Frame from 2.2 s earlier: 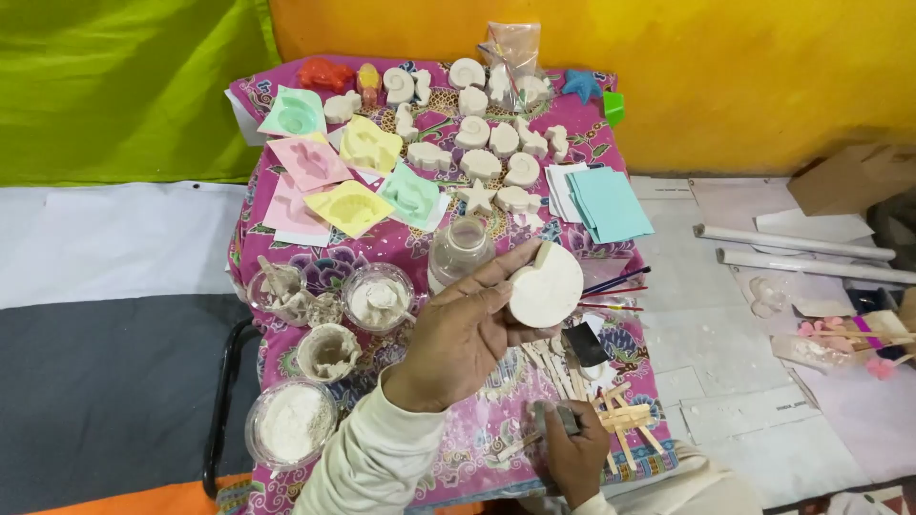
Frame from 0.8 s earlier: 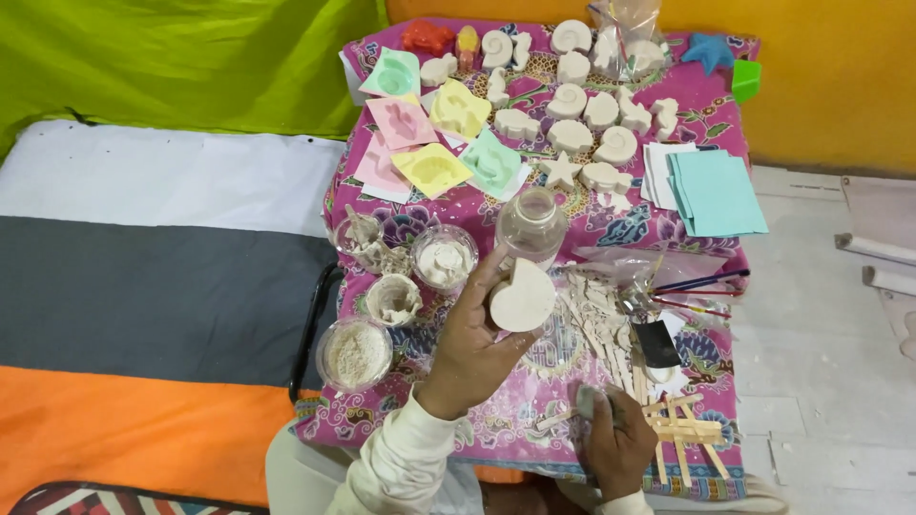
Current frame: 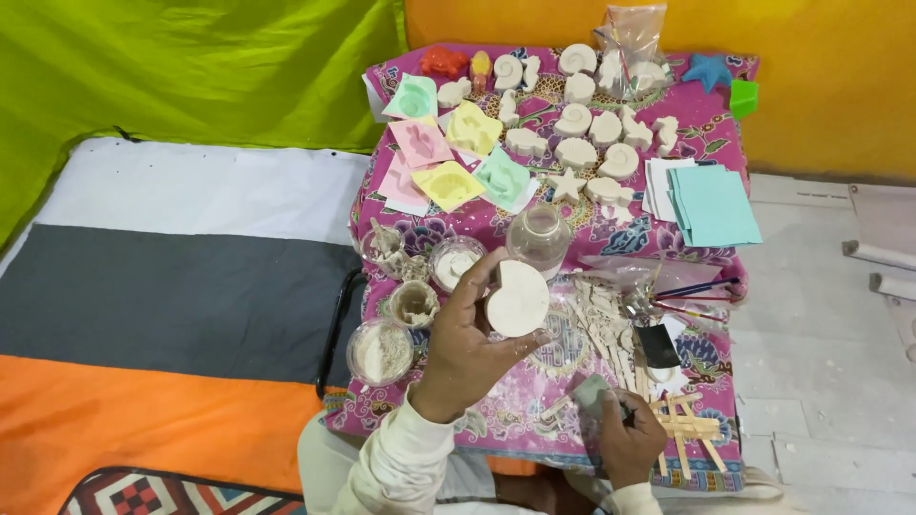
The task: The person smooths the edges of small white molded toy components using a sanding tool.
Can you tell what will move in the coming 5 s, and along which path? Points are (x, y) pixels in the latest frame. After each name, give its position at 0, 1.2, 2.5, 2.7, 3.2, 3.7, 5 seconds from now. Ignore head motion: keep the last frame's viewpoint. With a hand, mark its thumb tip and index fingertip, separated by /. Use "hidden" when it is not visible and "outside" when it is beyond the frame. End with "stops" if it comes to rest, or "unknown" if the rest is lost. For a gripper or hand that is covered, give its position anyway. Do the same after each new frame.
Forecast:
white plaster spiral shell: (518, 300) (533, 367) (540, 383) (542, 391) (539, 389) (543, 393) (560, 411)
gray-green sandpaper piece: (595, 399) (592, 367) (566, 397) (652, 355) (665, 387) (628, 425) (617, 404)
left hand: (539, 343)/(506, 253) (501, 367)/(535, 313) (517, 393)/(543, 350) (504, 380)/(541, 351) (494, 370)/(533, 339) (559, 445)/(543, 350) (578, 462)/(558, 382)
right hand: (609, 398)/(612, 394) (582, 408)/(586, 394) (584, 438)/(552, 411) (663, 360)/(657, 330) (660, 398)/(677, 375) (604, 435)/(615, 420) (612, 426)/(603, 410)

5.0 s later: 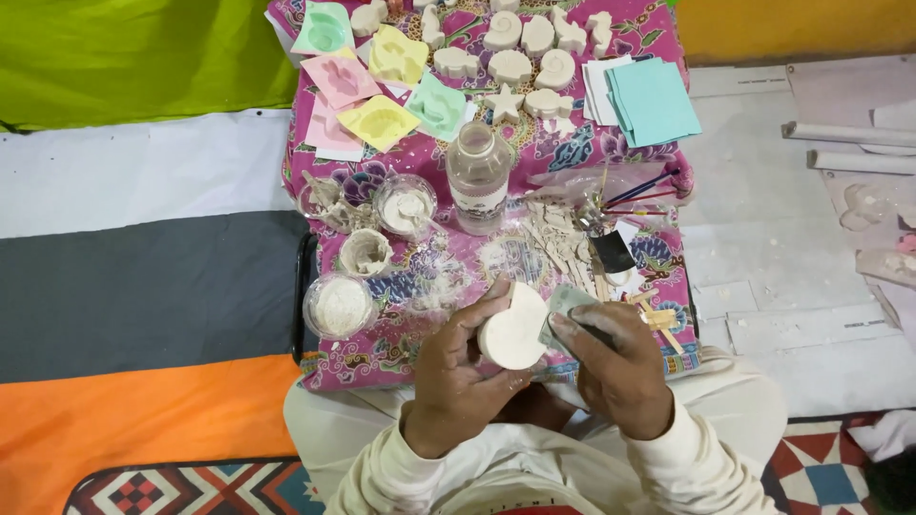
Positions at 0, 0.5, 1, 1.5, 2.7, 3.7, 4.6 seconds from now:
white plaster spiral shell: (514, 330) (512, 330) (514, 331) (512, 323) (515, 341) (504, 339) (515, 354)
gray-green sandpaper piece: (570, 313) (596, 293) (620, 270) (546, 358) (570, 321) (592, 370) (554, 399)
left hand: (537, 373)/(507, 303) (537, 369)/(506, 306) (536, 369)/(506, 309) (526, 368)/(508, 310) (536, 378)/(515, 317) (501, 385)/(488, 299) (515, 403)/(508, 317)
right hand: (568, 335)/(556, 322) (588, 316)/(583, 301) (615, 294)/(608, 271) (544, 391)/(525, 370) (573, 356)/(550, 333) (584, 371)/(596, 359) (546, 419)/(542, 412)

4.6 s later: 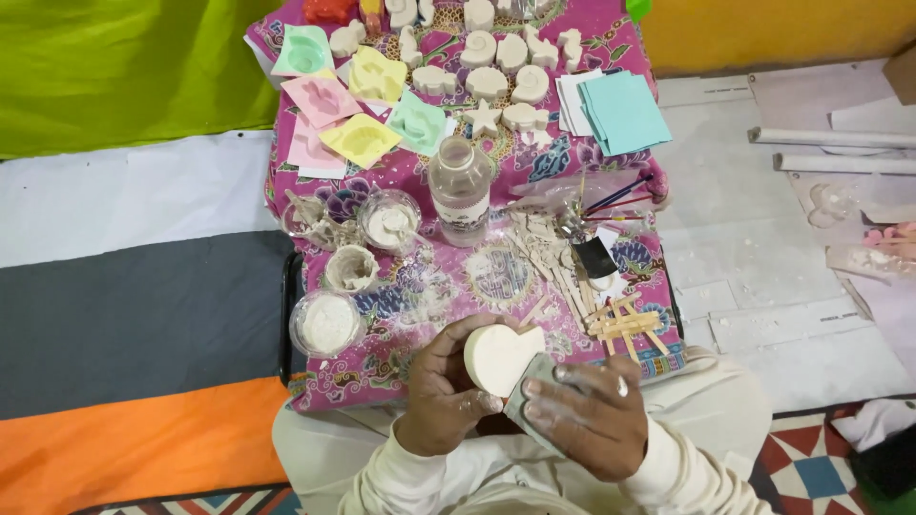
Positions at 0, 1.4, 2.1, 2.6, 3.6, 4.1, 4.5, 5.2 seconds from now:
white plaster spiral shell: (499, 358) (487, 340) (496, 328) (494, 321) (487, 330) (493, 328) (504, 349) (501, 351)
gray-green sandpaper piece: (540, 401) (535, 358) (608, 358) (596, 351) (570, 313) (612, 354) (543, 388) (550, 379)
left hand: (501, 406)/(491, 321) (478, 371)/(475, 315) (457, 334)/(491, 286) (455, 325)/(491, 289) (453, 346)/(467, 294) (475, 355)/(467, 289) (501, 388)/(487, 318) (493, 382)/(486, 311)
right hand: (533, 421)/(529, 413) (521, 388)/(537, 350) (603, 376)/(630, 386) (603, 359)/(574, 318) (563, 320)/(560, 292) (584, 346)/(598, 322) (536, 393)/(529, 364) (538, 396)/(536, 356)

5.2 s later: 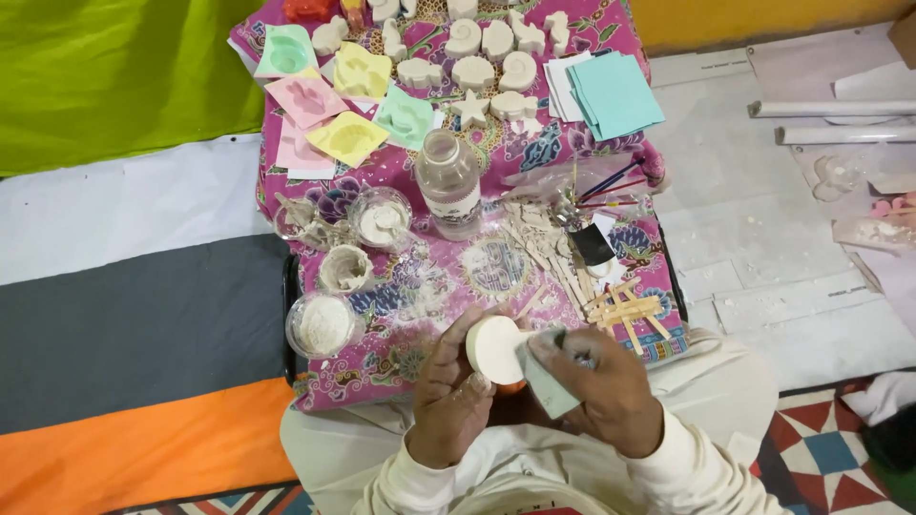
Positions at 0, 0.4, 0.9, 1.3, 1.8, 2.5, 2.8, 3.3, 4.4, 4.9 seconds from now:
white plaster spiral shell: (495, 349) (496, 347) (494, 343) (493, 337) (488, 341) (484, 337) (484, 337) (475, 331) (506, 355) (509, 359)
gray-green sandpaper piece: (547, 375) (582, 318) (544, 375) (580, 352) (551, 375) (542, 384) (541, 378) (599, 330) (551, 408) (558, 383)
left hand: (488, 381)/(479, 309) (476, 374)/(474, 305) (480, 372)/(470, 310) (470, 361)/(464, 303) (463, 358)/(462, 306) (455, 350)/(465, 301) (454, 352)/(462, 300) (437, 336)/(450, 287) (501, 408)/(493, 315) (505, 407)/(501, 315)
right hand: (536, 392)/(531, 352) (579, 318)/(571, 287) (536, 376)/(530, 350) (571, 350)/(568, 313) (534, 368)/(536, 341) (535, 365)/(550, 386) (531, 364)/(530, 349) (582, 323)/(591, 300) (542, 415)/(526, 380) (542, 391)/(531, 354)

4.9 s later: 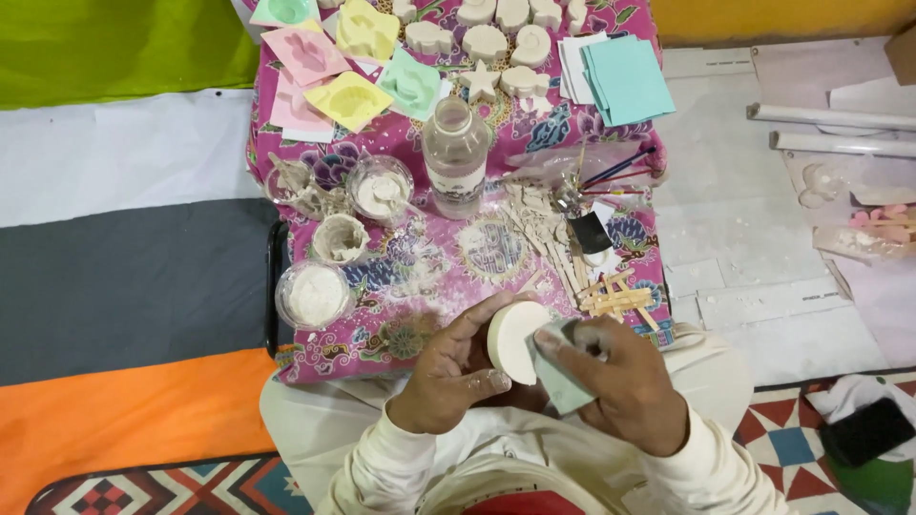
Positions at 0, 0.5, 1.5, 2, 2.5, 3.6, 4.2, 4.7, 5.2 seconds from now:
white plaster spiral shell: (517, 340) (514, 342) (518, 346) (503, 334) (492, 314) (491, 326) (504, 326) (518, 336) (520, 332)
gray-green sandpaper piece: (563, 368) (584, 321) (568, 365) (624, 328) (609, 315) (573, 329) (592, 323) (572, 328) (570, 353)
left hand: (509, 388)/(510, 296) (500, 385)/(507, 294) (509, 398)/(507, 306) (492, 363)/(498, 295) (491, 332)/(484, 276) (457, 330)/(488, 295) (486, 343)/(500, 290) (507, 369)/(521, 313) (511, 363)/(525, 308)
right hand: (544, 375)/(538, 337) (600, 328)/(573, 288) (549, 364)/(552, 336) (607, 325)/(611, 307) (600, 328)/(602, 310) (564, 346)/(582, 306) (592, 338)/(601, 301) (573, 343)/(556, 316) (571, 372)/(566, 347)

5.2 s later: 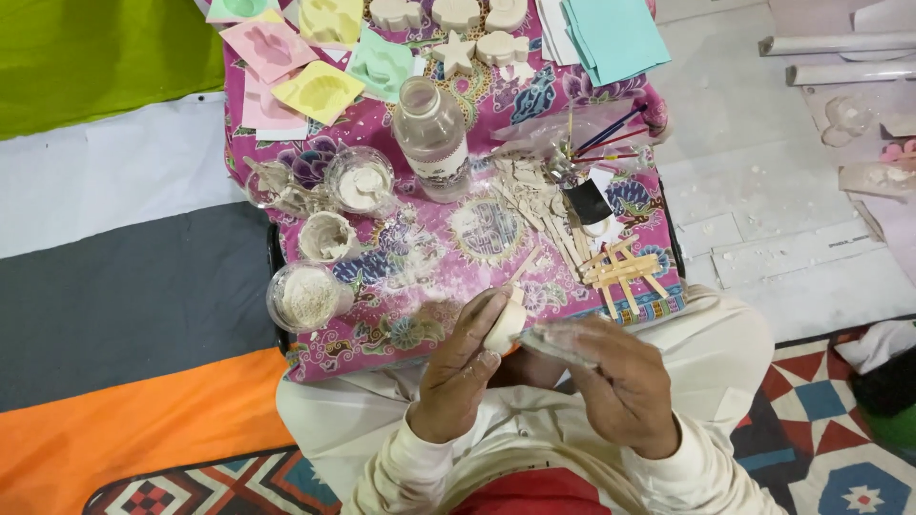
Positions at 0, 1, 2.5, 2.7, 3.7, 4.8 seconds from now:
white plaster spiral shell: (505, 325) (501, 333) (501, 348) (498, 339) (486, 327) (498, 329)
gray-green sandpaper piece: (558, 343) (543, 312) (525, 340) (569, 295) (558, 317) (577, 320)
left hand: (498, 358)/(509, 299) (507, 373)/(498, 297) (497, 381)/(506, 308) (465, 352)/(489, 290) (467, 352)/(487, 289) (515, 363)/(491, 296)
right hand: (562, 363)/(552, 339) (545, 322)/(538, 296) (523, 354)/(514, 339) (565, 304)/(554, 281) (567, 334)/(569, 314) (570, 336)/(577, 314)

